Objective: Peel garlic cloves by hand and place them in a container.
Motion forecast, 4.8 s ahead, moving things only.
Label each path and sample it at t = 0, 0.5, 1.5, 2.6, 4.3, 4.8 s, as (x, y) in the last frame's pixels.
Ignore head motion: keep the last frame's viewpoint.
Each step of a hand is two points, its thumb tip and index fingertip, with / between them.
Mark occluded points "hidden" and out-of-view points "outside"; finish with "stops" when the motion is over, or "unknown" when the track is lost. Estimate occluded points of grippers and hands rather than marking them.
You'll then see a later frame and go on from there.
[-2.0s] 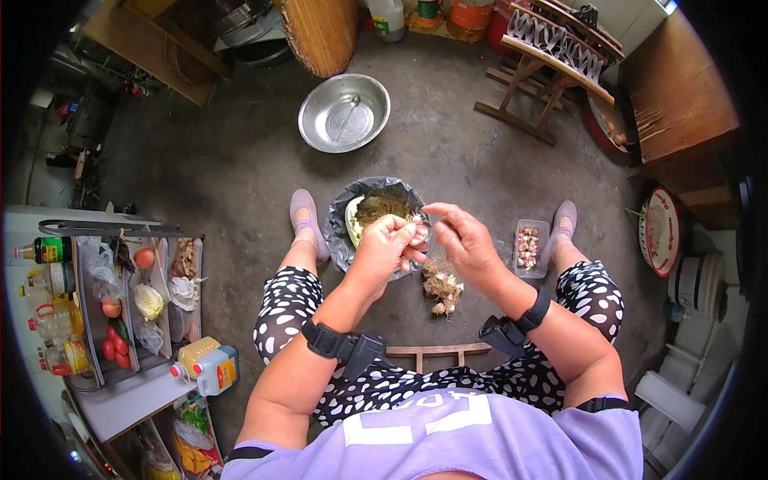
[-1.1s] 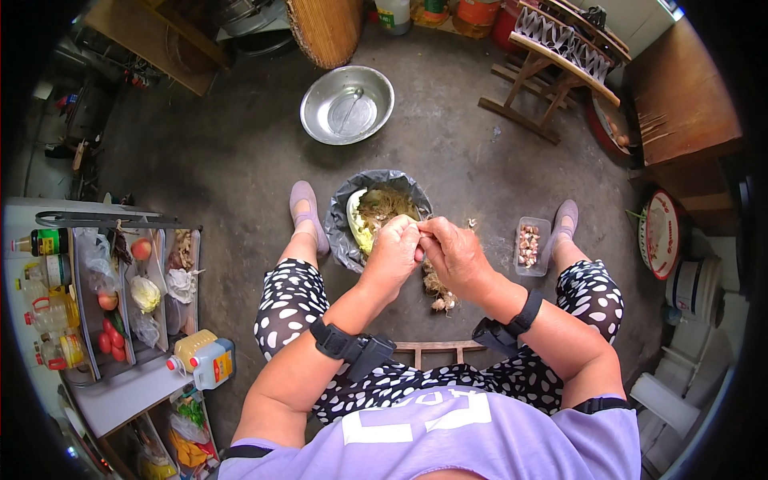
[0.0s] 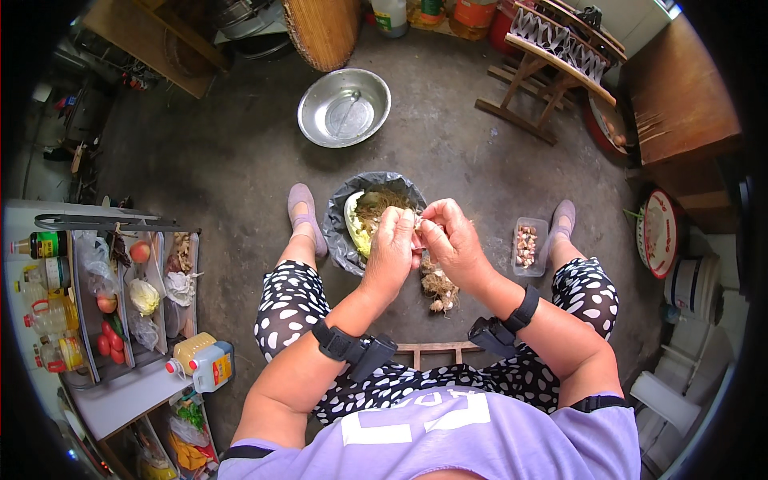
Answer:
pinkish garlic cloves: (416, 228) (420, 231) (397, 218) (441, 217) (421, 228) (425, 234)
left hand: (411, 213)/(414, 226) (416, 217)/(416, 230) (401, 213)/(406, 226) (375, 204)/(386, 218) (413, 220)/(408, 238) (421, 226)/(417, 239)
right hand: (426, 222)/(425, 220) (425, 227)/(425, 228) (438, 212)/(431, 211) (443, 208)/(437, 213) (421, 233)/(420, 231) (431, 231)/(425, 236)

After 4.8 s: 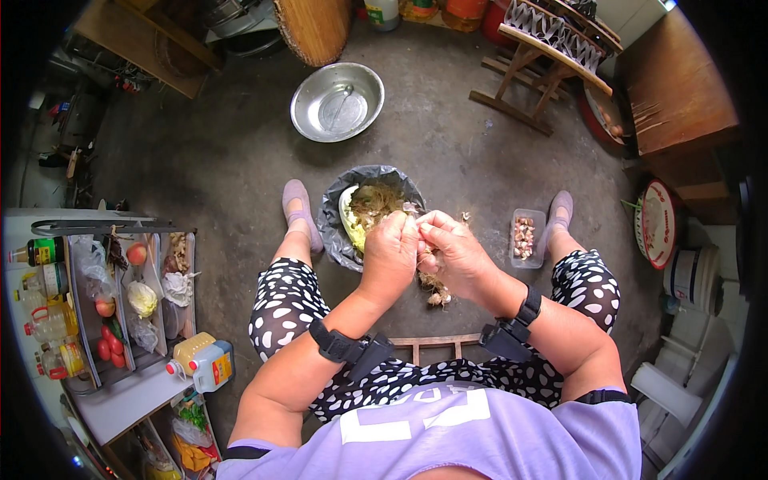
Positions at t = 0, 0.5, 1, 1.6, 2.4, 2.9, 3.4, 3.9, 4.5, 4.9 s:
pinkish garlic cloves: (419, 228) (433, 223) (432, 221) (446, 218) (536, 255) (525, 250) hidden hidden hidden hidden
bunch of garlic bulbs with roots: (436, 289) (436, 289) (436, 289) (436, 289) (436, 289) (436, 289) (443, 268) (451, 259) (447, 273) (447, 273)
left hand: (414, 219)/(411, 233) (366, 204)/(361, 213) (427, 227)/(422, 237) (424, 231)/(419, 254) (406, 234)/(404, 219) (406, 234)/(404, 221) (402, 240)/(399, 223) (397, 241)/(395, 225) (394, 237)/(394, 224) (424, 244)/(427, 231)
right hand: (424, 225)/(419, 230) (434, 214)/(426, 217) (434, 214)/(427, 215) (449, 199)/(443, 202) (539, 245)/(538, 243) (533, 243)/(533, 246) (428, 304)/(413, 289) (463, 261)/(460, 257) (440, 252)/(442, 249) (452, 251)/(456, 236)

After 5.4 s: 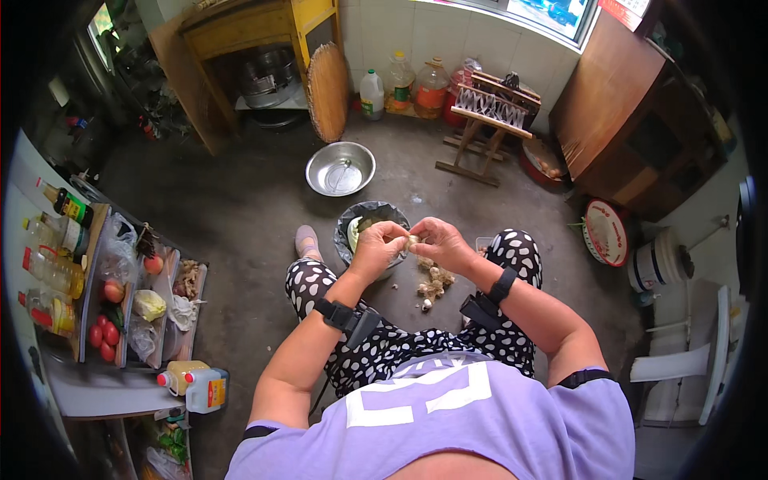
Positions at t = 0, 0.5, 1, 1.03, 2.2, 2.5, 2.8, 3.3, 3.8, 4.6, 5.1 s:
white garlic bulb: (412, 242) (377, 233) (374, 222) (374, 222) (372, 224) (378, 219) (374, 220) (370, 219) stops
left hand: (407, 240)/(409, 237) (371, 228)/(370, 231) (371, 214)/(369, 219) (370, 214)/(368, 219) (366, 219)/(363, 217) (372, 219)/(368, 219) (363, 219)/(365, 225) (373, 216)/(369, 209) (379, 223)/(373, 214) (372, 215)/(370, 209) (378, 228)/(371, 217)
right hand: (410, 247)/(413, 236) (379, 238)/(379, 227) (375, 227)/(373, 215) (375, 226)/(372, 215) (370, 225)/(372, 218) (378, 219)/(376, 218) (377, 219)/(376, 212) (379, 215)/(375, 210) (384, 214)/(386, 212) (387, 213)/(384, 209) (382, 218)/(383, 212)

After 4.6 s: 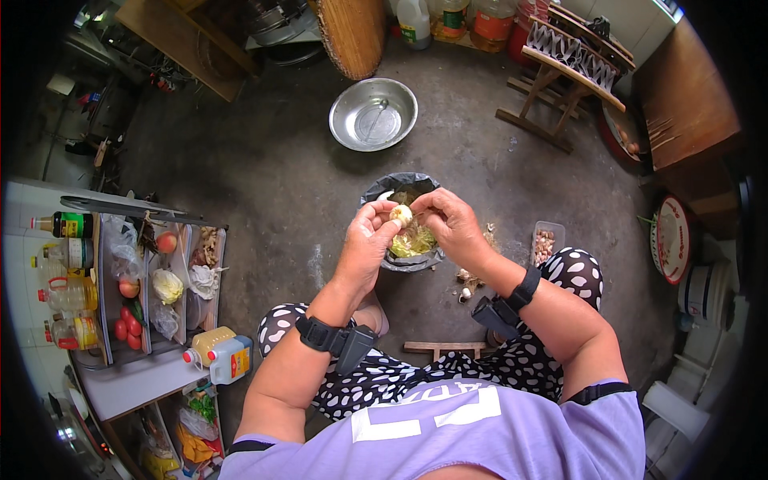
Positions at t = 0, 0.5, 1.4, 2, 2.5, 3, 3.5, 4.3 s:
left hand: (401, 220)/(399, 206) (409, 231)/(401, 213) (414, 233)/(404, 216) (409, 231)/(400, 211) (406, 234)/(397, 216) (406, 232)/(398, 215) (399, 234)/(404, 217) (405, 238)/(403, 216)
right hand: (423, 214)/(420, 207) (415, 224)/(416, 217) (426, 218)/(427, 217) (413, 222)/(411, 212) (414, 226)/(416, 220) (419, 224)/(420, 217) (416, 230)/(419, 227) (420, 227)/(421, 227)

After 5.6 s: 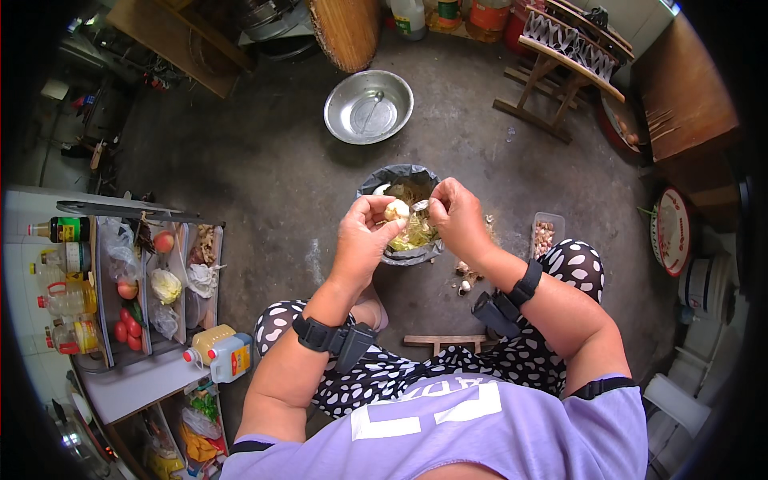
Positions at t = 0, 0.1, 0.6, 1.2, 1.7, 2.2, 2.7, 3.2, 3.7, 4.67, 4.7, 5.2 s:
white garlic bulb: (396, 212) (394, 211) (404, 211) (398, 217) (398, 219) (394, 222) (391, 215) (398, 216) (399, 211) (399, 215) (399, 215) (385, 228)
left hand: (404, 222)/(394, 202) (402, 220)/(392, 201) (405, 219)/(400, 202) (394, 210)/(402, 207) (392, 204)/(396, 213) (388, 203)/(392, 217) (375, 199)/(387, 205) (388, 205)/(400, 206) (389, 205)/(393, 204) (386, 205)/(395, 208) (385, 204)/(394, 207) (377, 200)/(382, 207)
right hand: (433, 204)/(437, 201) (436, 200)/(438, 194) (413, 210)/(408, 206) (410, 224)/(405, 208) (408, 226)/(406, 210) (409, 223)/(404, 216) (415, 216)/(417, 210) (422, 213)/(426, 210) (403, 223)/(413, 206) (422, 203)/(412, 208) (423, 202)/(412, 208) (418, 207)/(410, 203)

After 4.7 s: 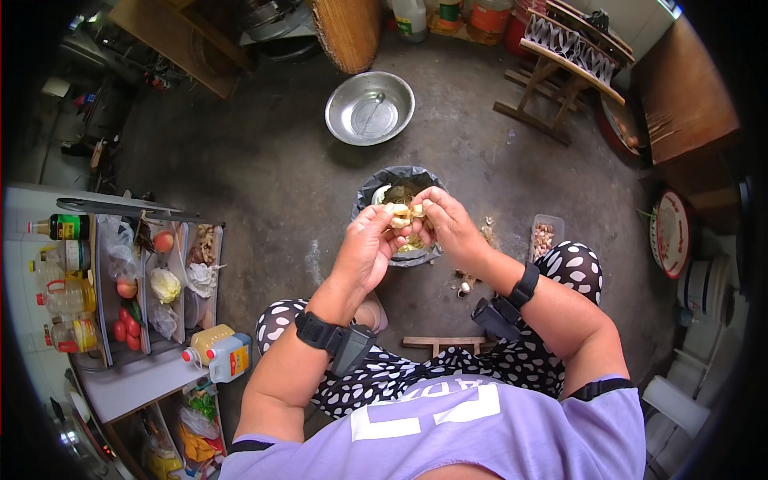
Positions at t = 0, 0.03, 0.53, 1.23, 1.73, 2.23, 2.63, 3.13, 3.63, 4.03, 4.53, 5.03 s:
white garlic bulb: (400, 216) (400, 216) (385, 229) (397, 220) (398, 223) (394, 226) (401, 221) (406, 216) (401, 213) (398, 212) (401, 214) (405, 219)
left hand: (386, 206)/(395, 209) (386, 205)/(395, 208) (377, 200)/(382, 208) (394, 213)/(395, 217) (410, 218)/(409, 223) (378, 205)/(405, 210) (405, 223)/(406, 212) (410, 223)/(413, 206) (398, 212)/(405, 202) (395, 210)/(405, 202) (397, 211)/(403, 209) (394, 208)/(402, 218)
right hand: (423, 204)/(413, 209) (423, 203)/(413, 209) (419, 208)/(411, 204) (420, 200)/(413, 205) (413, 209)/(408, 215) (414, 212)/(410, 209) (409, 219)/(414, 211) (421, 200)/(421, 207) (440, 188)/(429, 189) (436, 208)/(423, 190) (413, 210)/(411, 210) (412, 214)/(407, 216)

